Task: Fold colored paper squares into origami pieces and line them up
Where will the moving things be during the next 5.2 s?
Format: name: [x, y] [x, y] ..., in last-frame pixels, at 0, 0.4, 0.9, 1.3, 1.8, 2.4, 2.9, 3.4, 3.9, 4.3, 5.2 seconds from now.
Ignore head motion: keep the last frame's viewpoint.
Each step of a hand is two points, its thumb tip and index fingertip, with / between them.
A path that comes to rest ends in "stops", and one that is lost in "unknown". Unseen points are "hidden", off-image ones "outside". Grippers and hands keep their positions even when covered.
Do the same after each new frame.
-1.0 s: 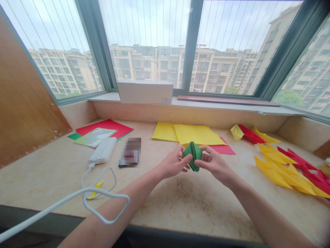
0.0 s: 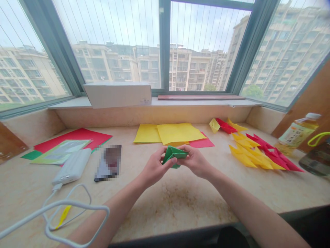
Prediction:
green origami paper boat: [174, 156] [174, 158] [176, 163] [178, 163] [179, 161] [177, 151] [176, 162] [180, 170] [182, 169] [183, 168] [186, 158]
left hand: [177, 159]/[176, 153] [175, 153]/[174, 154] [176, 155]/[171, 160] [177, 156]/[172, 162] [175, 156]/[175, 162] [173, 154]/[174, 155] [177, 163]/[174, 165] [181, 168]/[180, 163] [183, 167]/[179, 161] [181, 164]/[174, 158] [178, 163]/[169, 159]
right hand: [175, 162]/[174, 153] [176, 156]/[173, 153] [176, 156]/[175, 156] [177, 155]/[176, 154] [179, 152]/[184, 158] [180, 152]/[180, 153] [178, 157]/[177, 156] [176, 161]/[178, 160] [181, 156]/[180, 156] [186, 151]/[185, 151] [207, 141]/[203, 142]

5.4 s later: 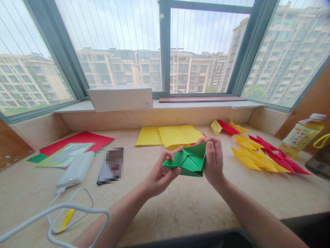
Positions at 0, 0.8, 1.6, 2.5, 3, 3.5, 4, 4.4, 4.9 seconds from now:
green origami paper boat: [189, 161] [180, 180] [180, 184] [178, 169] [176, 159] [175, 160] [175, 160] [179, 147] [180, 151]
left hand: [180, 168]/[173, 164] [176, 165]/[183, 172] [188, 175]/[185, 186] [184, 164]/[184, 170] [179, 158]/[177, 160] [175, 156]/[174, 166] [173, 154]/[175, 162] [183, 168]/[177, 146] [178, 161]/[186, 155]
right hand: [209, 142]/[205, 143] [193, 161]/[188, 158] [194, 153]/[193, 151] [184, 152]/[186, 159] [179, 159]/[180, 168] [177, 163]/[183, 176] [175, 164]/[184, 177] [182, 156]/[182, 166] [183, 152]/[184, 153]

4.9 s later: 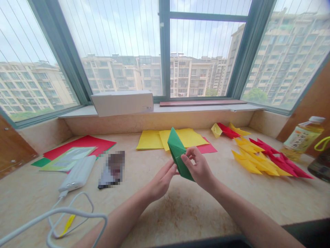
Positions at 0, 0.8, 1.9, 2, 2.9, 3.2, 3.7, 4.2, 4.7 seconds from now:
green origami paper boat: [180, 155] [175, 158] [179, 165] [179, 165] [178, 167] [178, 166] [177, 167] [180, 168] [181, 167]
left hand: [178, 165]/[186, 159] [179, 164]/[182, 163] [173, 156]/[177, 155] [172, 156]/[175, 154] unknown
right hand: [183, 156]/[184, 157] [179, 161]/[177, 166] [187, 159]/[188, 173] [186, 159]/[188, 173] [186, 156]/[194, 169] [187, 155]/[192, 169] [182, 163]/[183, 168] [182, 164]/[183, 170] [182, 158]/[184, 168]

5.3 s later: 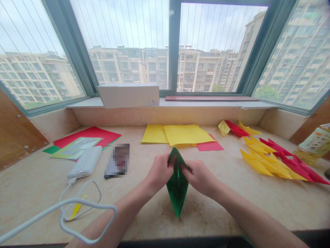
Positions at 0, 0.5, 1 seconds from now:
green origami paper boat: [177, 181] [172, 160] [168, 154]
left hand: [175, 158]/[179, 161] [163, 145]/[165, 145] [160, 143]/[161, 140]
right hand: [181, 167]/[183, 176] [178, 171]/[178, 165] [178, 173]/[176, 169]

